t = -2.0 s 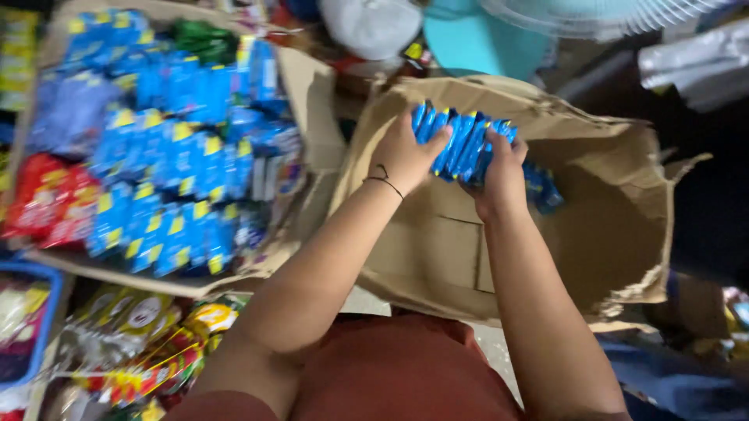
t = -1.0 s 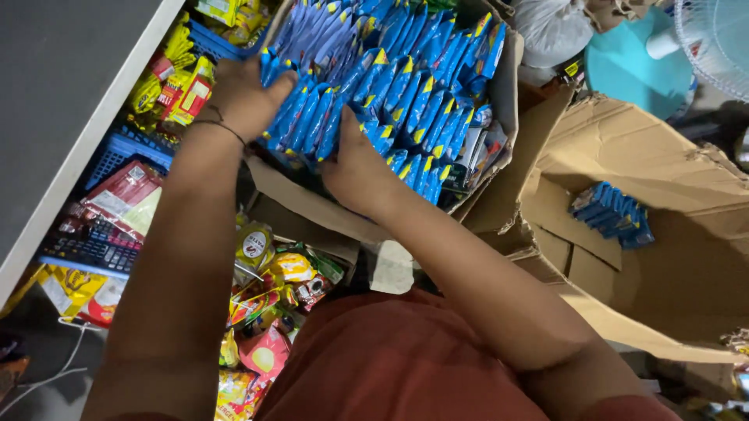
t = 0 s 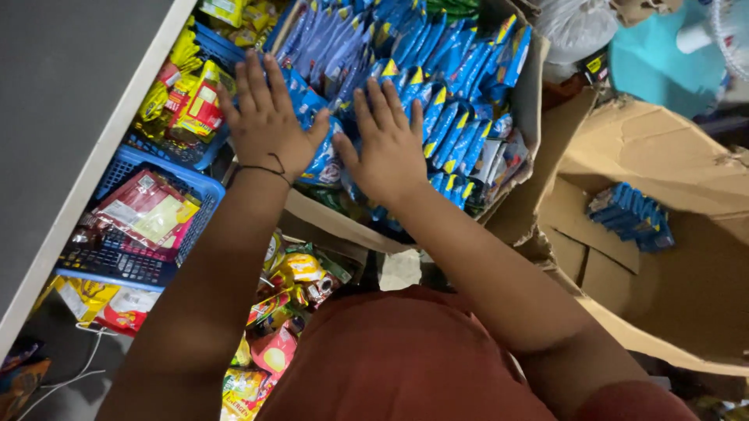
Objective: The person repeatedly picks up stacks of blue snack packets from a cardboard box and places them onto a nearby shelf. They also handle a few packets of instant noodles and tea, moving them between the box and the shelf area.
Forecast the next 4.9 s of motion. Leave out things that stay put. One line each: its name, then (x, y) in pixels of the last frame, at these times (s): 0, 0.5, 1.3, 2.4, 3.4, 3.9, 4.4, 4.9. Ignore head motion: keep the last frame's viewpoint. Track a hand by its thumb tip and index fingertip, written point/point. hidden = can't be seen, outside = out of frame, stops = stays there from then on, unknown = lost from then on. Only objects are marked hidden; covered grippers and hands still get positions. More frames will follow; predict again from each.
stack of blue packets: (307, 123) (283, 124) stops
stack of blue packets: (631, 215) (631, 215) (580, 228) (600, 202) (454, 64) (315, 4) (346, 35) (354, 30)
left hand: (324, 111)/(265, 55) (447, 81)/(412, 9) (580, 207)/(561, 197) (594, 196)/(570, 174) (448, 53)/(406, 0) outside outside (378, 20)/outside
right hand: (338, 138)/(361, 91) (579, 120)/(597, 85) (620, 239)/(624, 245) (639, 213)/(643, 215) (486, 89)/(500, 81) (348, 37)/(364, 20) (402, 11)/outside (380, 32)/outside

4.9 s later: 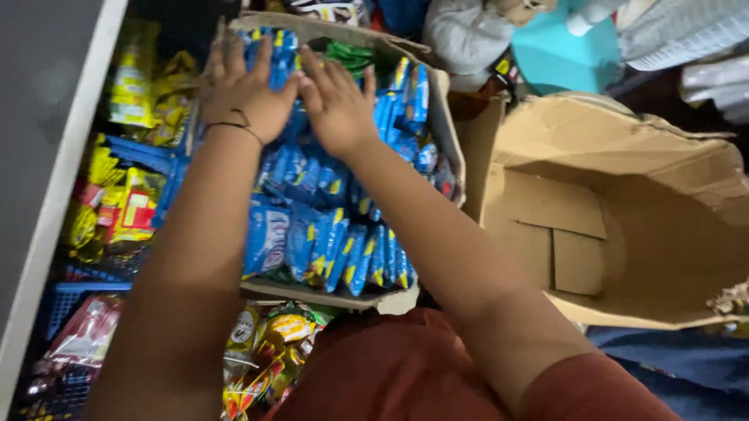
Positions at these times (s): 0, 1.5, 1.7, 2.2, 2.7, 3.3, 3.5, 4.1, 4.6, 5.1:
torn brown cardboard box: (603, 216) (562, 232) (572, 228) (577, 225) (558, 225) (574, 193) (557, 200) (589, 215) (628, 216) (628, 216)
left hand: (300, 72)/(265, 28) (465, 174)/(465, 136) (469, 173)/(470, 135) (470, 171)/(471, 131) (473, 173)/(467, 135) (486, 163)/(482, 130) (472, 167)/(456, 134) (515, 153)/(501, 121) (344, 187)/(344, 170) (296, 230)/(280, 218)
right hand: (304, 81)/(308, 45) (692, 282)/(693, 265) (707, 273)/(699, 258) (711, 270)/(718, 254) (712, 296)/(673, 295) outside/(738, 164) (715, 260)/(705, 262) (694, 355)/(691, 343) (534, 214)/(519, 203) (336, 179)/(329, 171)

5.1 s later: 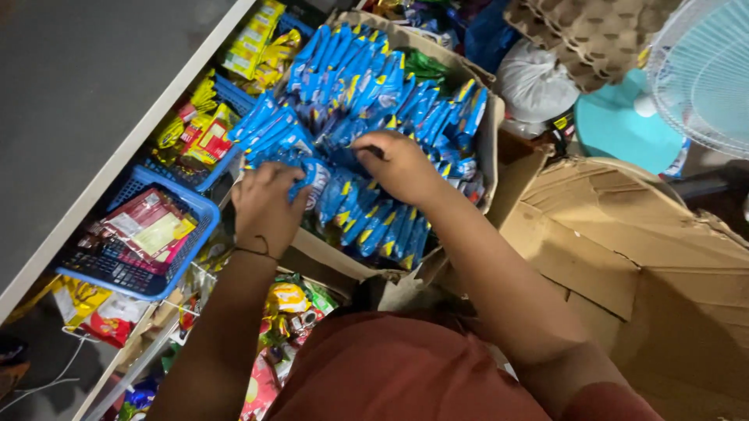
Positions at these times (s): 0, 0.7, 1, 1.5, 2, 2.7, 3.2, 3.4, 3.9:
short strip of blue packets: (302, 173) (385, 123) (399, 139) (367, 146) (421, 117) (524, 176) (577, 210) (527, 220) (493, 217)
left hand: (308, 189)/(299, 174) (361, 191)/(328, 122) (331, 142)/(343, 131) (335, 150)/(333, 100) (320, 172)/(357, 142) (503, 210)/(488, 140) (566, 233)/(570, 189) (529, 239)/(522, 204) (488, 236)/(481, 207)
right hand: (360, 157)/(356, 148) (403, 104)/(416, 64) (433, 111)/(432, 78) (368, 156)/(387, 109) (441, 115)/(440, 84) (511, 193)/(530, 165) (571, 226)/(573, 208) (532, 226)/(528, 216) (495, 226)/(495, 212)

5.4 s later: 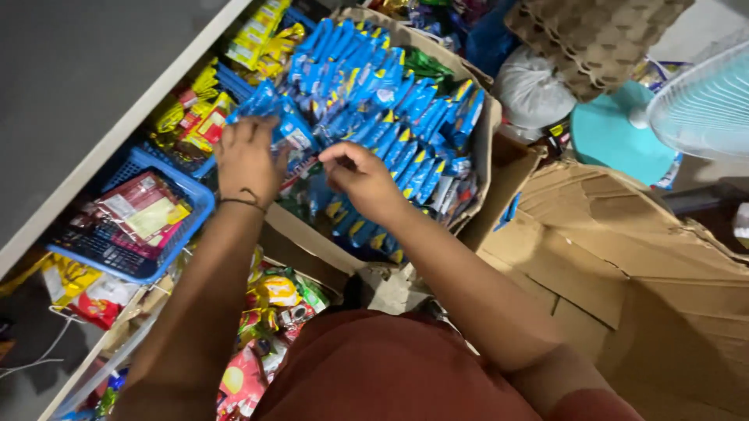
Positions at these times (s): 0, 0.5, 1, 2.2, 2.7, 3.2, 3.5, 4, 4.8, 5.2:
short strip of blue packets: (275, 123) (306, 132) (361, 106) (363, 127) (392, 156) (574, 184) (529, 232) (480, 211) (499, 206) (552, 209)
left hand: (290, 152)/(277, 123) (311, 145)/(294, 136) (310, 155)/(298, 115) (301, 140)/(305, 136) (358, 156)/(373, 124) (591, 204)/(567, 145) (525, 223)/(521, 203) (484, 219)/(486, 194) (497, 212)/(495, 193) (457, 162)/(463, 157)
right hand: (329, 167)/(323, 162) (321, 158)/(341, 141) (388, 101)/(397, 79) (400, 107)/(381, 91) (411, 156)/(401, 141) (594, 205)/(616, 186) (563, 240)/(544, 232) (493, 218)/(492, 216) (534, 217)/(516, 219) (544, 175)/(530, 172)

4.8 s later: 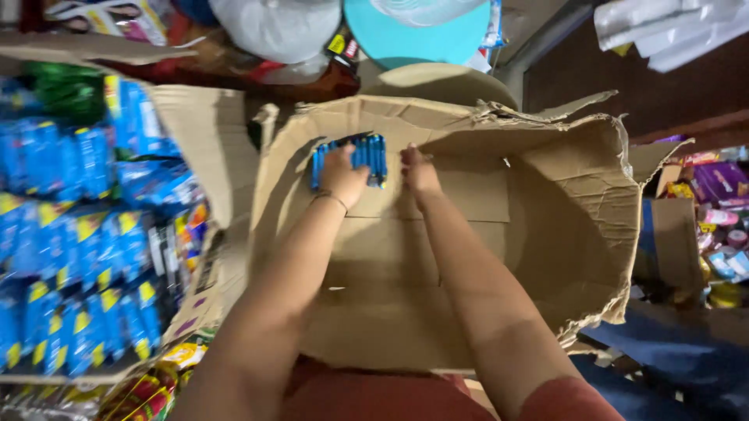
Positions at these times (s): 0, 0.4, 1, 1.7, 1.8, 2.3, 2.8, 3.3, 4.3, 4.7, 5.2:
short strip of blue packets: (365, 158) (378, 175) stops
long strip of blue packets: (80, 327) (80, 327) (105, 349) outside (33, 300) (67, 336) (7, 371) (92, 333) (33, 279) (72, 307) (74, 346)
left hand: (365, 168)/(352, 147) (171, 249)/(180, 233) (102, 349)/(54, 311) (82, 366)/(58, 309) (97, 336)/(68, 302) outside/(32, 288) outside (69, 312)/(81, 288) (156, 333)/(133, 300) (59, 343)/(45, 292) outside/(5, 282)
right hand: (411, 145)/(400, 153) (318, 169)/(305, 171) (70, 312)/(50, 305) outside (31, 291)/(25, 283) (126, 297)/(131, 285) (44, 340)/(83, 266) (79, 346)/(83, 285) (7, 299)/outside (99, 297)/(88, 275) (119, 333)/(107, 286)

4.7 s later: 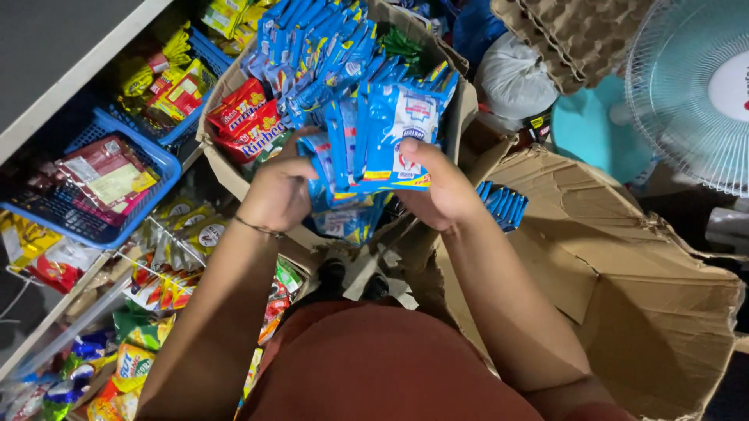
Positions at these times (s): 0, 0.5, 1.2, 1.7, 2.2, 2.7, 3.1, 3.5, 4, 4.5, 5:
long strip of blue packets: (374, 143) (357, 165) (427, 120) (445, 126) (439, 126) (403, 145) (428, 135) (464, 119) (416, 148) (517, 167) (611, 251)
left hand: (320, 161)/(319, 127) (291, 136)/(324, 105) (336, 145)/(322, 123) (339, 180)/(330, 155) (339, 141)/(356, 127) (351, 148)/(359, 124) (358, 151)/(381, 122) (344, 172)/(342, 167) (331, 146)/(358, 127) (459, 150)/(452, 122) (615, 237)/(580, 209)
right hand: (404, 147)/(371, 134) (384, 177)/(355, 151) (508, 125)/(432, 79) (563, 132)/(460, 68) (544, 134)/(454, 90) (445, 161)/(404, 140) (498, 154)/(430, 118) (548, 129)/(462, 82) (493, 139)/(427, 112) (577, 197)/(636, 160) (676, 271)/(642, 253)

